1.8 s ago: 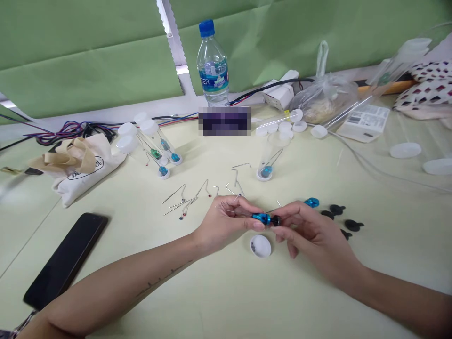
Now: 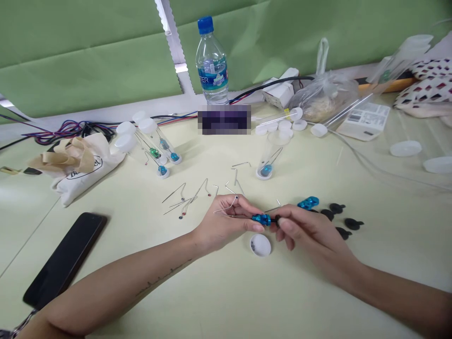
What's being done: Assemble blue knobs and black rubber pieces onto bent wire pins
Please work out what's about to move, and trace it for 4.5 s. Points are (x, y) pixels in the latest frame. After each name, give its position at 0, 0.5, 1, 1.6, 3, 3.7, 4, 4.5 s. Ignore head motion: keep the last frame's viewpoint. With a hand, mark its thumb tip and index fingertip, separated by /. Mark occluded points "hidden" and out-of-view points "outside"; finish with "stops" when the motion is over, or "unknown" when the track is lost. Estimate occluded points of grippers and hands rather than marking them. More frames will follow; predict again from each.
right hand: (245, 220)/(232, 227) (241, 227)/(237, 222) (239, 228)/(238, 230) (237, 230)/(242, 231) (239, 228)/(239, 232) (236, 231)/(236, 223) (253, 218)/(255, 243) (255, 216)/(235, 217)

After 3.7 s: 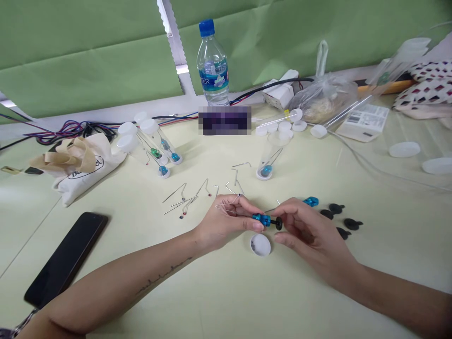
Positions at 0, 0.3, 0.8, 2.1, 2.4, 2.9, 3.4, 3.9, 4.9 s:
blue knob with wire pin and black end piece: (264, 219) (263, 219) (263, 216) (289, 210) (288, 213) (283, 216) (277, 217) (281, 224) (282, 227)
left hand: (229, 231)/(222, 218) (228, 230)/(223, 217) (226, 224)/(220, 212) (224, 221)/(219, 207) (224, 222)/(219, 208) (227, 223)/(221, 211) (229, 229)/(224, 216) (232, 236)/(225, 222) (233, 243)/(227, 225)
right hand: (236, 231)/(236, 223) (253, 218)/(254, 242) (255, 216)/(235, 217) (236, 218)/(230, 204) (237, 219)/(227, 204) (236, 224)/(229, 209) (240, 225)/(234, 221) (239, 228)/(236, 225) (242, 230)/(231, 227)

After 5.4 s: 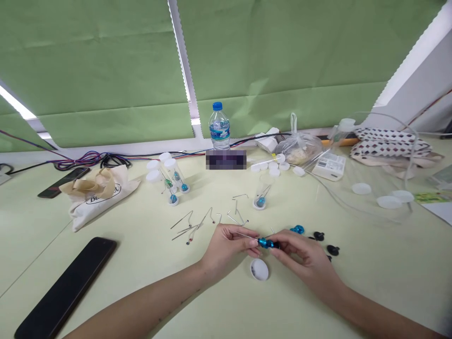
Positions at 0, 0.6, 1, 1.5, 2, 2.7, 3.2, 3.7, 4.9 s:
blue knob with wire pin and black end piece: (266, 243) (267, 245) (264, 251) (262, 247) (259, 246) (257, 240) (259, 246) (260, 248) (261, 251)
left hand: (224, 244)/(224, 239) (224, 243)/(225, 241) (231, 266)/(228, 251) (225, 252)/(222, 245) (225, 250)/(219, 244) (221, 245)/(216, 240) (225, 252)/(218, 245) (229, 262)/(222, 247) (227, 263)/(221, 250)
right hand: (236, 250)/(230, 246) (236, 250)/(230, 248) (233, 257)/(227, 255) (235, 260)/(230, 240) (236, 256)/(231, 243) (250, 249)/(246, 263) (234, 255)/(231, 248) (237, 256)/(233, 250) (237, 258)/(234, 253)

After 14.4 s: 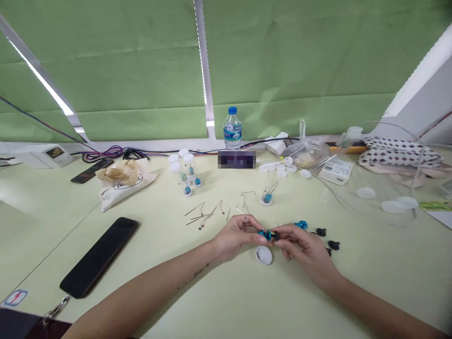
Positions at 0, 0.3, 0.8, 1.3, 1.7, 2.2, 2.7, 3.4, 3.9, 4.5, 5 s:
blue knob with wire pin and black end piece: (266, 234) (266, 235) (258, 233) (258, 235) (258, 236) (259, 236) (260, 237) (259, 232) (257, 228) (267, 229) (260, 236)
left hand: (231, 244)/(224, 234) (232, 243)/(225, 234) (230, 241)/(225, 233) (231, 244)/(226, 235) (231, 244)/(225, 235) (231, 246)/(225, 236) (233, 245)/(227, 237) (231, 249)/(227, 222) (93, 247)/(75, 232) (199, 256)/(196, 254) (233, 248)/(227, 238)
right hand: (240, 239)/(236, 236) (241, 241)/(237, 237) (242, 246)/(236, 235) (242, 245)/(238, 241) (242, 245)/(237, 240) (241, 244)/(237, 243) (241, 243)/(237, 246) (243, 248)/(239, 237) (247, 248)/(244, 237) (246, 246)/(244, 234) (241, 249)/(236, 242)

